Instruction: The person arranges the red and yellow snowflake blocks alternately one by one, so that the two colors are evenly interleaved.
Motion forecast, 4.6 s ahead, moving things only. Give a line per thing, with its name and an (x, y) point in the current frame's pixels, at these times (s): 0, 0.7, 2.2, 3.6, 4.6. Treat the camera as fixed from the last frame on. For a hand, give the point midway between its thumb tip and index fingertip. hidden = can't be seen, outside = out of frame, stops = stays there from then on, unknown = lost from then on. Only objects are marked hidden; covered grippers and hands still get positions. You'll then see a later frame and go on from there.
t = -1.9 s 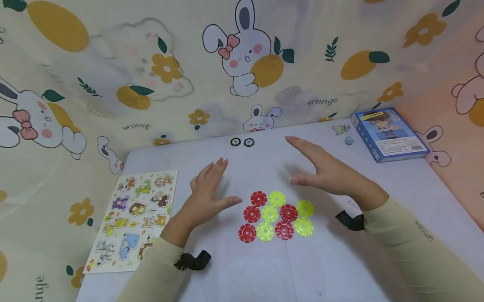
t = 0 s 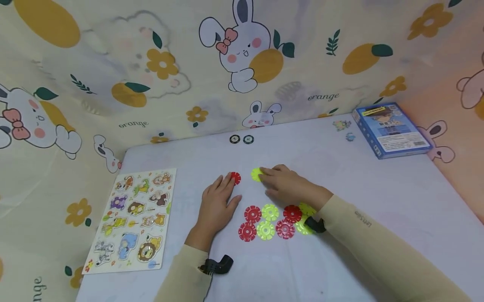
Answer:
yellow snowflake block: (258, 174) (248, 172) (244, 174) stops
red snowflake block: (293, 213) (293, 213) (293, 213) (269, 177) (259, 170)
left hand: (242, 187) (244, 188) (253, 189) (249, 190) unknown
right hand: (265, 184) (254, 188) (291, 185) (277, 178) (261, 185)

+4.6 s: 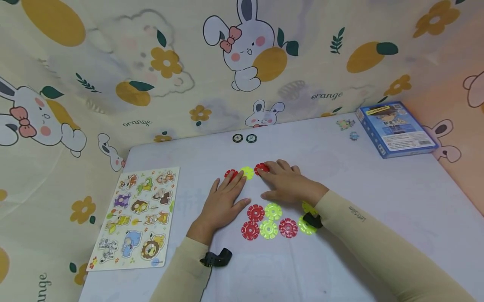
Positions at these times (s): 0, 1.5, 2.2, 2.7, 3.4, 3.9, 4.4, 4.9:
yellow snowflake block: (309, 207) (309, 207) (310, 209) (299, 184) (282, 167) (276, 166) stops
right hand: (264, 184) (294, 174) (318, 208) (305, 180) (286, 179) (277, 179) (276, 180) (285, 178)

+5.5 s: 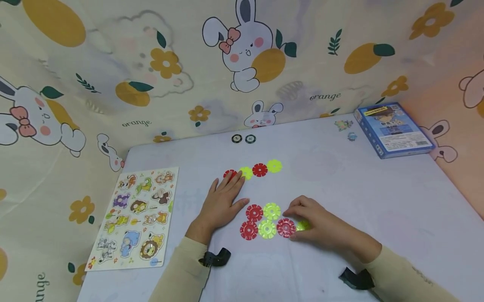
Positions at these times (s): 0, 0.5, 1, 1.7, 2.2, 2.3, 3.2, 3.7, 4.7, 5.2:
red snowflake block: (286, 227) (289, 212) (297, 166) (291, 162) stops
yellow snowflake block: (304, 226) (304, 226) (304, 226) (304, 226) (304, 226) (304, 226) (304, 226) (304, 226) (312, 203) (310, 158)
right hand: (290, 228) (293, 207) (305, 164) (293, 174) (290, 175) (290, 175) (289, 177) (295, 173) (316, 197) (321, 156)

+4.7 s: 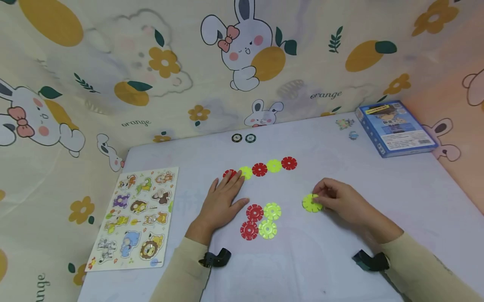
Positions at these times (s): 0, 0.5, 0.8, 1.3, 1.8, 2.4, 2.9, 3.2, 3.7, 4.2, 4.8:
yellow snowflake block: (312, 203) (311, 158) (306, 160) stops
red snowflake block: (255, 212) (255, 212) (255, 212) (255, 212) (255, 212) (255, 212) (255, 210) (276, 192) (323, 161) (320, 157) (320, 158)
right hand: (317, 197) (322, 156) (311, 167) (308, 169) (302, 167) (260, 212) (265, 207) (283, 184) (333, 155) (322, 166) (320, 163)

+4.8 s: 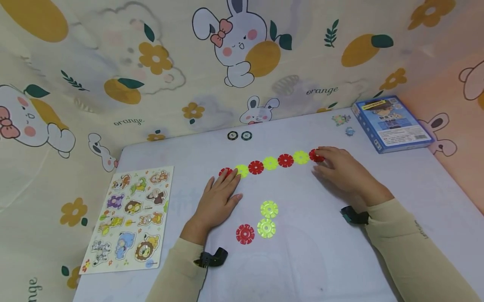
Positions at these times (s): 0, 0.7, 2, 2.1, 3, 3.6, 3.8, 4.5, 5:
yellow snowflake block: (269, 210) (269, 210) (310, 167) (324, 158) (333, 152) stops
right hand: (317, 161) (271, 199) (315, 161) (330, 153) (335, 162) (332, 162) (329, 153) (258, 210) (253, 235)

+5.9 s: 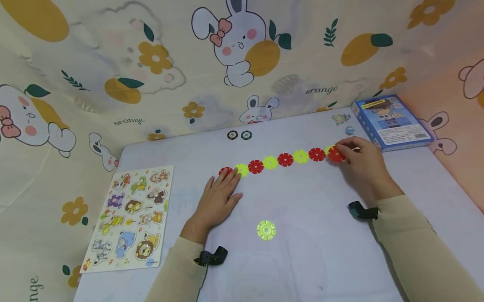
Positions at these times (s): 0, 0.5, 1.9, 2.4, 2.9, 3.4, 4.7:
red snowflake block: (337, 154) hidden (348, 149) (349, 149) (347, 150) (348, 150) hidden
yellow snowflake block: (266, 230) (266, 230) (266, 230) (266, 230) (266, 230) (266, 230) (331, 155)

